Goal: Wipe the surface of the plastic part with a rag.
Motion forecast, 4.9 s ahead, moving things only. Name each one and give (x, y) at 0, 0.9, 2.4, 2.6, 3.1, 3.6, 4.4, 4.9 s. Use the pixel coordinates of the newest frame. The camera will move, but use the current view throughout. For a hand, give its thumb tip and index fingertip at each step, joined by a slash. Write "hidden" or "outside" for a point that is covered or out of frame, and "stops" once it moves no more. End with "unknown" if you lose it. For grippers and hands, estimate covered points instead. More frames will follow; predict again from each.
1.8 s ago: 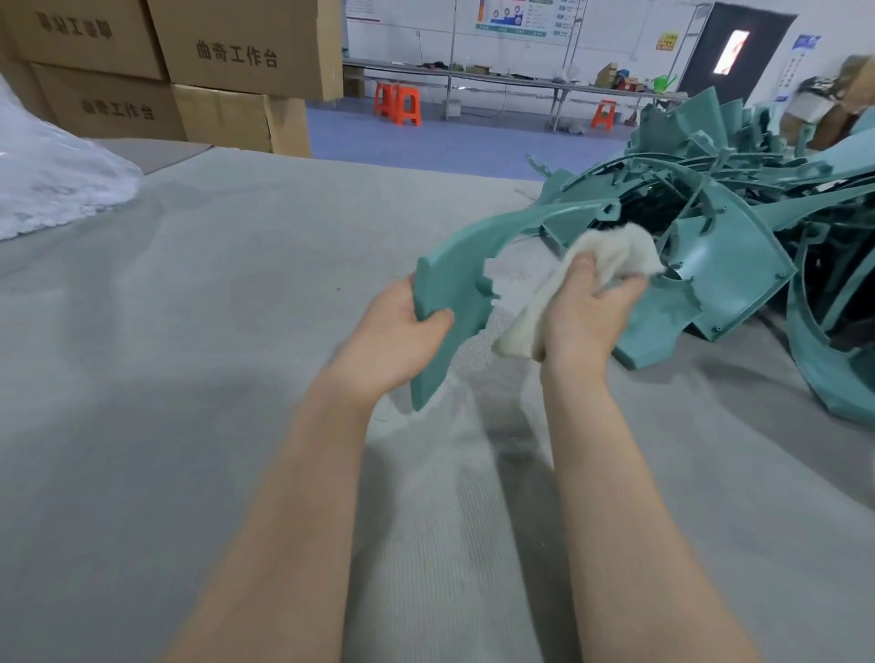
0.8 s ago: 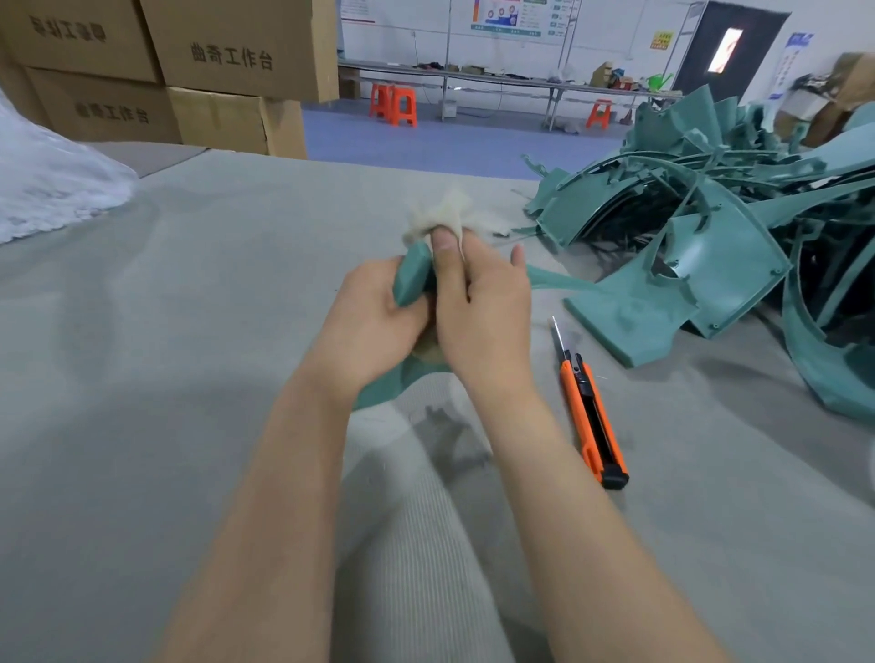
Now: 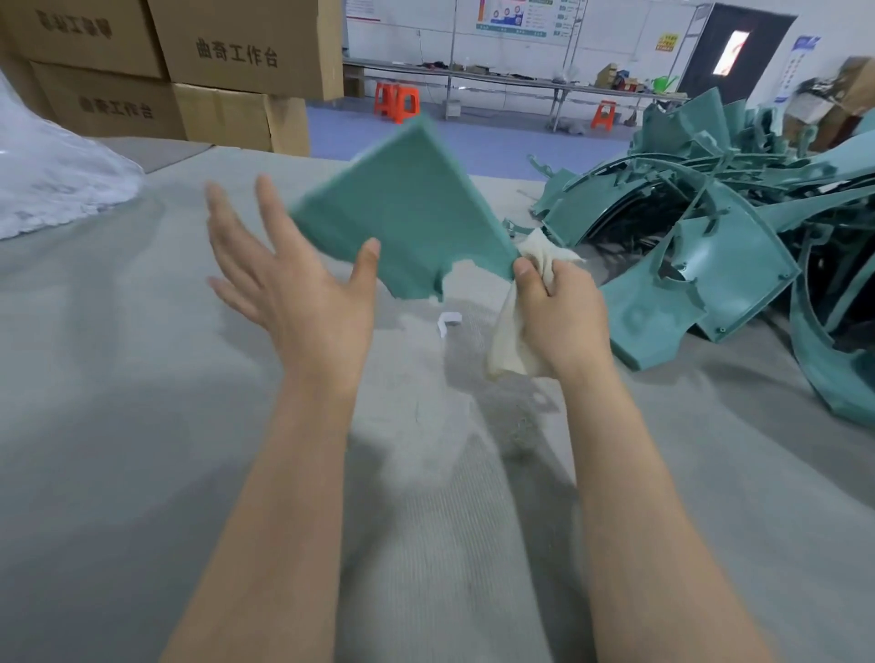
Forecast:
teal plastic part: (413, 226) (380, 223) (406, 232) (415, 234) (424, 232) (460, 248) (468, 254) (444, 242)
white rag: (522, 308) (441, 333) (512, 345) (493, 337) (494, 340) (531, 312) (535, 319) (507, 332)
left hand: (368, 239)/(257, 185) (397, 254)/(417, 277) (417, 254)/(426, 291) (426, 257)/(440, 292) (435, 263)/(424, 305) (468, 288)/(472, 321) (467, 299)/(466, 333) (449, 284)/(453, 307)
right hand: (518, 256)/(536, 296) (441, 269)/(430, 300) (490, 302)/(504, 312) (477, 290)/(473, 311) (477, 286)/(470, 294) (527, 266)/(521, 270) (532, 274)/(531, 301) (496, 287)/(496, 300)

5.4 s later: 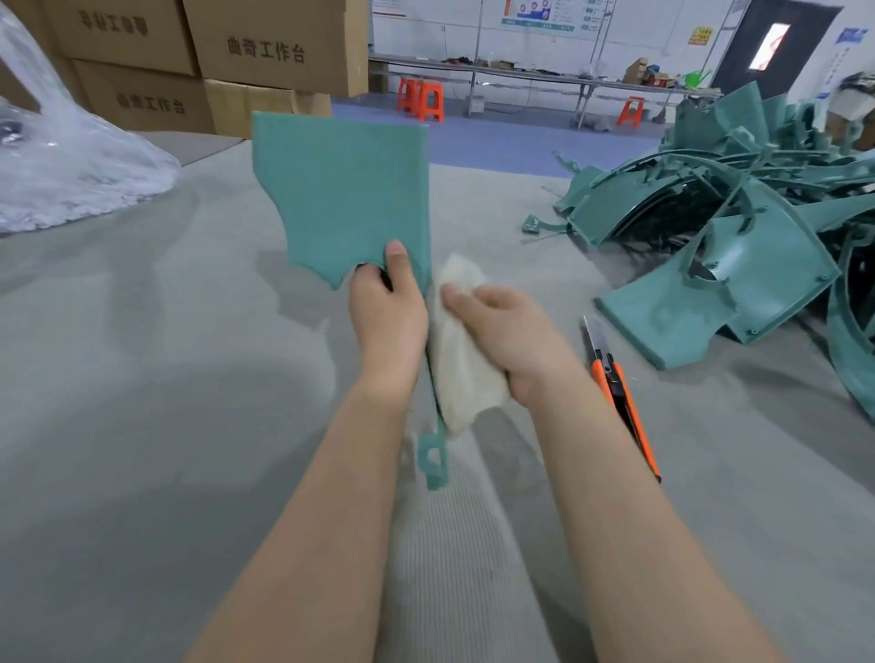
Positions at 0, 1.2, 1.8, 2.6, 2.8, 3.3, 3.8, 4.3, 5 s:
teal plastic part: (358, 205) (230, 245) (267, 272) (266, 278) (266, 264) (241, 271) (259, 275) (244, 277) (258, 268)
white rag: (462, 349) (493, 352) (513, 340) (521, 289) (539, 296) (501, 304) (505, 315) (512, 311) (503, 324)
left hand: (386, 241)/(407, 275) (355, 230)/(354, 220) (385, 247)/(386, 244) (382, 242)/(383, 239) (392, 235)/(393, 230) (366, 240)/(368, 235) (381, 246)/(384, 243) (368, 241)/(371, 239) (385, 240)/(388, 236)
right hand: (443, 292)/(447, 325) (474, 308)/(468, 312) (509, 284)/(504, 302) (535, 267)/(530, 264) (561, 273)/(563, 289) (501, 282)/(485, 282) (510, 277)/(504, 304) (514, 285)/(500, 283) (503, 281)/(490, 287)

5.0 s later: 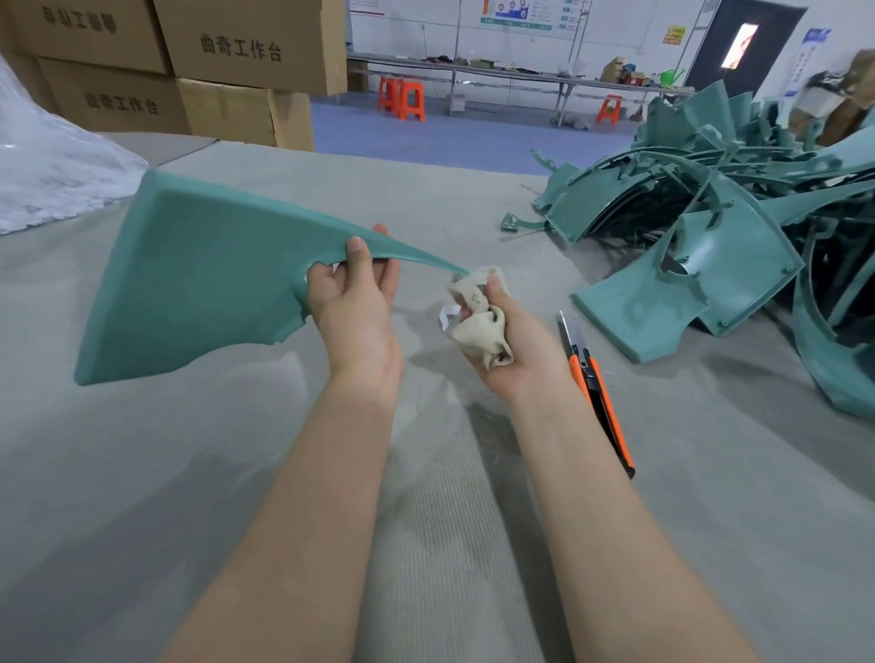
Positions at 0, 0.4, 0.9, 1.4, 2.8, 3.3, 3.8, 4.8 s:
teal plastic part: (226, 271) (196, 282) (235, 276) (300, 317) (457, 288) (449, 295) (462, 309) (465, 282)
white rag: (480, 321) (497, 318) (476, 315) (516, 322) (491, 322) (514, 292) (488, 343) (494, 330)
left hand: (357, 239)/(360, 236) (329, 237)/(331, 234) (363, 236)/(369, 234) (416, 274)/(431, 286) (438, 260)/(443, 260) (433, 263)/(438, 267) (466, 274)/(470, 289) (444, 250)/(453, 253)
right hand: (478, 279)/(465, 285) (508, 279)/(481, 291) (478, 279)/(474, 277) (532, 278)/(522, 290) (510, 277)/(490, 303) (547, 257)/(518, 273) (509, 273)/(497, 314) (526, 263)/(491, 297)

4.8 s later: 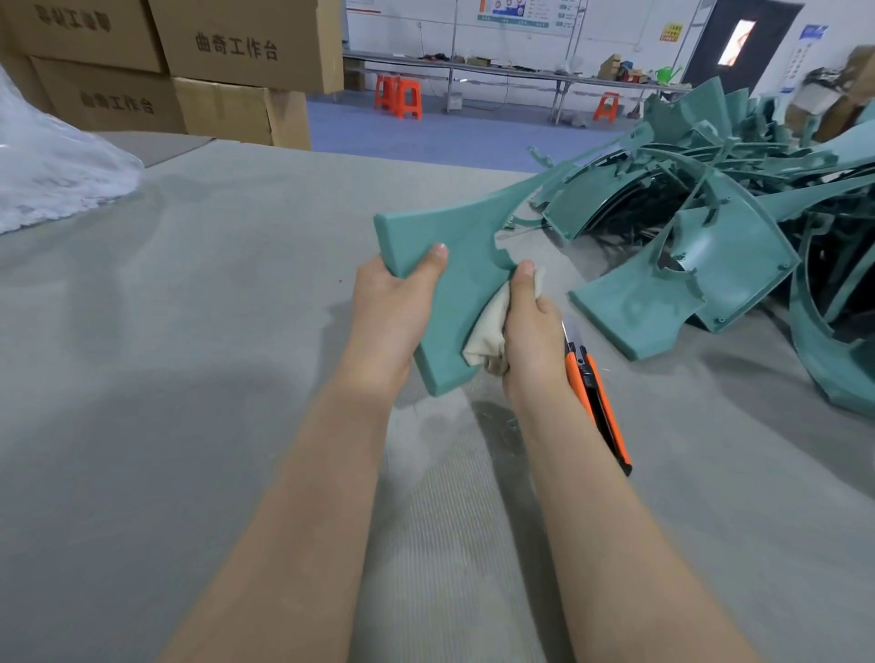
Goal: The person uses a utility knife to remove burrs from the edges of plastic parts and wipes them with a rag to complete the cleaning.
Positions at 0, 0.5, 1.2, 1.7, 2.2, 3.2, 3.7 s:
teal plastic part: (461, 280) (440, 350) (427, 281) (422, 258) (439, 257) outside hidden
white rag: (491, 328) (509, 329) (493, 315) (471, 312) (483, 311) hidden hidden
left hand: (440, 248)/(449, 251) (431, 272)/(462, 295) (399, 248)/(407, 249) (384, 244)/(392, 237) (405, 250)/(412, 241) outside unknown
right hand: (522, 261)/(488, 295) (483, 270)/(495, 339) (515, 256)/(507, 305) (500, 258)/(469, 280) (513, 253)/(484, 275) outside unknown

